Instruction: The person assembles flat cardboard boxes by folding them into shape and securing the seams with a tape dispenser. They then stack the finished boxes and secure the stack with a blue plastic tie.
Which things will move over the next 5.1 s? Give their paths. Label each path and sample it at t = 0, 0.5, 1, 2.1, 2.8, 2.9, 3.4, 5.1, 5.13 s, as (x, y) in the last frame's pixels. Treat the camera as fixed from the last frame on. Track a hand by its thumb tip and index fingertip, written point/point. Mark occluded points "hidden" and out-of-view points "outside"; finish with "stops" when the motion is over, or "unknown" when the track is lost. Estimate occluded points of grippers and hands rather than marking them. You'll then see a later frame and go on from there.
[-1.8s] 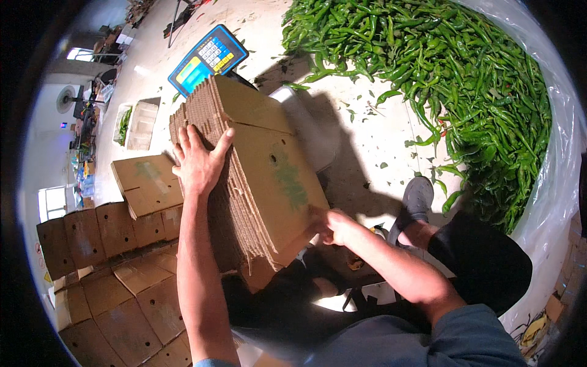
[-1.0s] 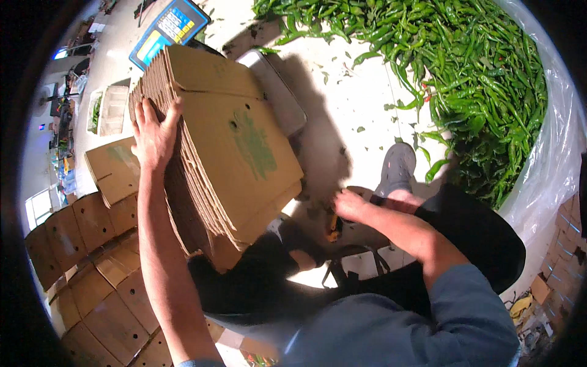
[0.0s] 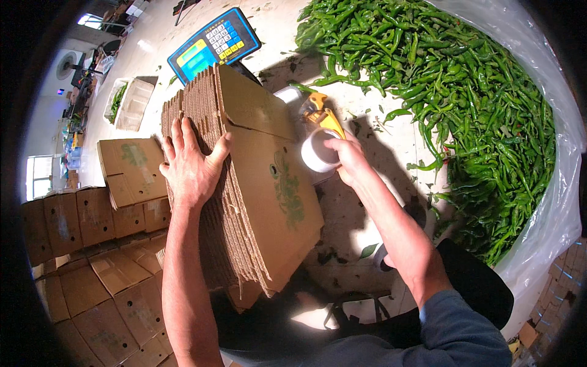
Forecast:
yellow tape dispenser with tape roll: (320, 133) (298, 110) (303, 123) (347, 266) (478, 310) hidden (304, 116) (339, 309) (325, 318)
flat cardboard box with green print: (272, 174) (272, 174) (272, 174) (272, 174) (360, 142) (375, 149) stops
right hand: (328, 143)/(324, 132) (303, 124)/(298, 103) (301, 131)/(279, 108) (368, 262)/(342, 267) (431, 214)/(418, 197) (410, 195)/(395, 174) (302, 126)/(295, 100) (352, 281)/(327, 281) (343, 288)/(312, 288)

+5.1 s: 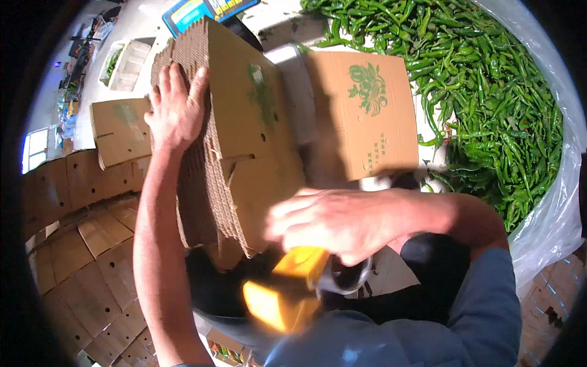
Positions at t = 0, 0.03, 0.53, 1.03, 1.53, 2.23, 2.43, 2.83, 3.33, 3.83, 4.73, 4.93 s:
yellow tape dispenser with tape roll: (307, 280) (291, 286) (301, 256) (328, 113) (277, 102) (304, 163) (314, 214) (253, 244) (359, 211) (281, 92) (302, 187) (298, 169)
stack of flattened cardboard boxes: (220, 142) (219, 143) (220, 141) (220, 140) (216, 139) (215, 143) (217, 141) (205, 142) (213, 147) stops
flat cardboard box with green print: (255, 138) (252, 137) (260, 123) (363, 114) (363, 114) (363, 114) (363, 114) (363, 114) (363, 114) hidden hidden hidden
flat cardboard box with green print: hidden hidden hidden (248, 134) (248, 134) (248, 134) (248, 134) (238, 129) (332, 107) (351, 110) stops
right hand: (331, 249)/(304, 247) (320, 256)/(285, 252) (319, 230)/(306, 218) (337, 128)/(328, 108) (287, 104)/(277, 85) (323, 159)/(314, 152) (320, 203)/(316, 200) (280, 219)/(251, 208) (394, 196)/(371, 171) (288, 97)/(290, 74) (318, 186)/(302, 178) (314, 168)/(306, 164)

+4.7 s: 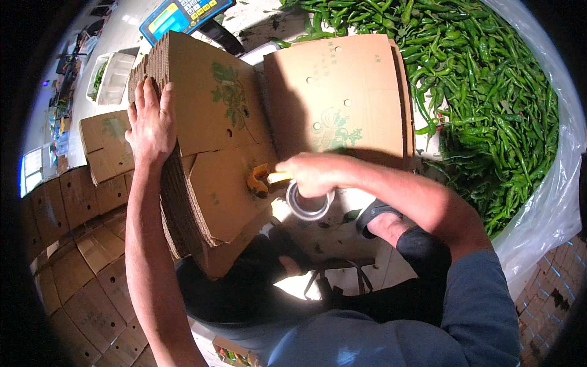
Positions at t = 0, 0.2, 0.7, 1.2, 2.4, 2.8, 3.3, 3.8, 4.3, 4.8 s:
yellow tape dispenser with tape roll: (289, 188) (283, 170) (293, 235) (249, 243) (252, 111) (286, 172) (300, 236) (250, 244) (309, 128) (240, 94)
stack of flattened cardboard boxes: (194, 154) (194, 154) (194, 152) (181, 153) (193, 154) (197, 149) (193, 152) (193, 153) (194, 153) (188, 154)
flat cardboard box with green print: (223, 145) (223, 145) (223, 145) (217, 122) (325, 104) (325, 104) (325, 104) (325, 104) hidden hidden
flat cardboard box with green print: hidden hidden hidden hidden (221, 144) (221, 144) (221, 144) (215, 134) (313, 110) (313, 110)
right hand: (305, 186)/(288, 178) (300, 167)/(292, 164) (313, 218)/(291, 220) (272, 217)/(249, 210) (268, 114)/(254, 108) (304, 169)/(292, 168) (312, 219)/(296, 227) (277, 220)/(243, 211) (319, 141)/(305, 113) (250, 93)/(240, 81)

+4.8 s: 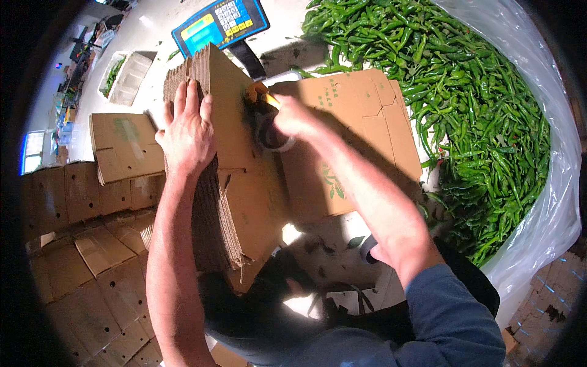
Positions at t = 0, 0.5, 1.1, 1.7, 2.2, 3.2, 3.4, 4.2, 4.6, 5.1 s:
yellow tape dispenser with tape roll: (268, 115) (302, 210) (318, 264) (283, 254) (332, 158) (303, 220) (301, 192) (250, 271) (316, 267) (279, 128)
stack of flattened cardboard boxes: (218, 167) (223, 168) (224, 165) (223, 163) (222, 162) (224, 168) (225, 170) (215, 166) (207, 174) (206, 176)
flat cardboard box with green print: (246, 165) (246, 165) (246, 165) (248, 154) (347, 153) (347, 153) (347, 153) (347, 153) (347, 153) hidden
flat cardboard box with green print: hidden hidden hidden hidden (251, 167) (251, 167) (251, 167) (236, 161) (285, 153) (325, 143)
right hand: (278, 116)/(268, 102) (322, 211)/(309, 205) (330, 255)/(325, 256) (307, 234)/(282, 230) (338, 174)/(328, 150) (323, 221)/(316, 219) (311, 185)/(308, 184) (276, 250)/(246, 241) (343, 247)/(322, 232) (290, 138)/(287, 118)

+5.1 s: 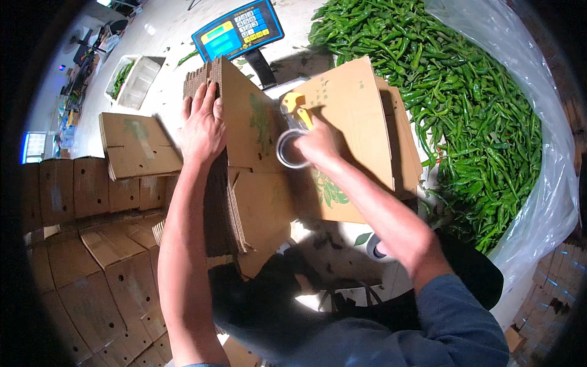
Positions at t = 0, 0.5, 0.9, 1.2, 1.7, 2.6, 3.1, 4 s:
yellow tape dispenser with tape roll: (295, 128) (281, 122) (306, 211) (300, 190) (271, 239) (275, 242) (333, 185) (281, 162)
flat cardboard box with green print: (257, 170) (257, 170) (257, 170) (257, 170) (257, 170) (248, 159) (331, 142) (331, 142)
left hand: (219, 100)/(212, 84) (222, 98)/(215, 80) (222, 95)/(216, 78) (219, 100)/(212, 82) (226, 99)/(220, 81) (228, 97)/(223, 80) (225, 100)/(219, 80) (217, 103)/(212, 84)
right hand: (305, 138)/(302, 120) (288, 123)/(279, 107) (322, 206)/(305, 198) (311, 191)/(309, 189) (298, 222)/(262, 211) (299, 219)/(273, 214) (353, 192)/(346, 184) (298, 165)/(286, 157)

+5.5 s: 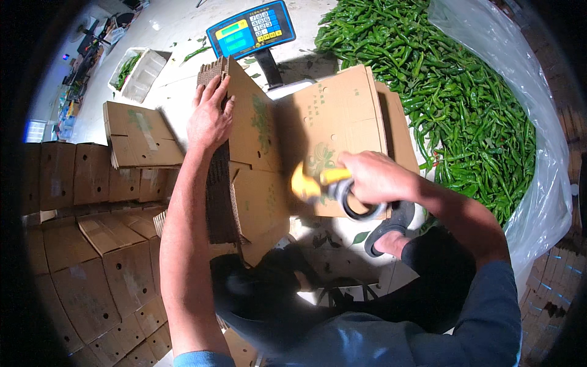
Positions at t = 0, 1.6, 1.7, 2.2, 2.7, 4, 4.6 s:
yellow tape dispenser with tape roll: (335, 188) (297, 204) (307, 238) (273, 266) (331, 251) (293, 213) (298, 207)
stack of flattened cardboard boxes: (231, 163) (229, 161) (224, 166) (225, 164) (229, 167) (231, 169) (226, 176)
flat cardboard box with green print: (257, 163) (257, 163) (257, 163) (246, 159) (309, 149) (326, 144) (326, 144)
left hand: (232, 99)/(227, 78) (226, 95)/(229, 72) (219, 99)/(220, 78) (233, 90)/(227, 72) (229, 98)/(225, 74) (225, 99)/(219, 72) (222, 101)/(218, 75)
right hand: (358, 183)/(344, 170) (315, 204)/(307, 201) (317, 231)/(314, 229) (289, 238)/(267, 236) (351, 232)/(342, 221) (310, 212)/(290, 194) (311, 208)/(298, 207)

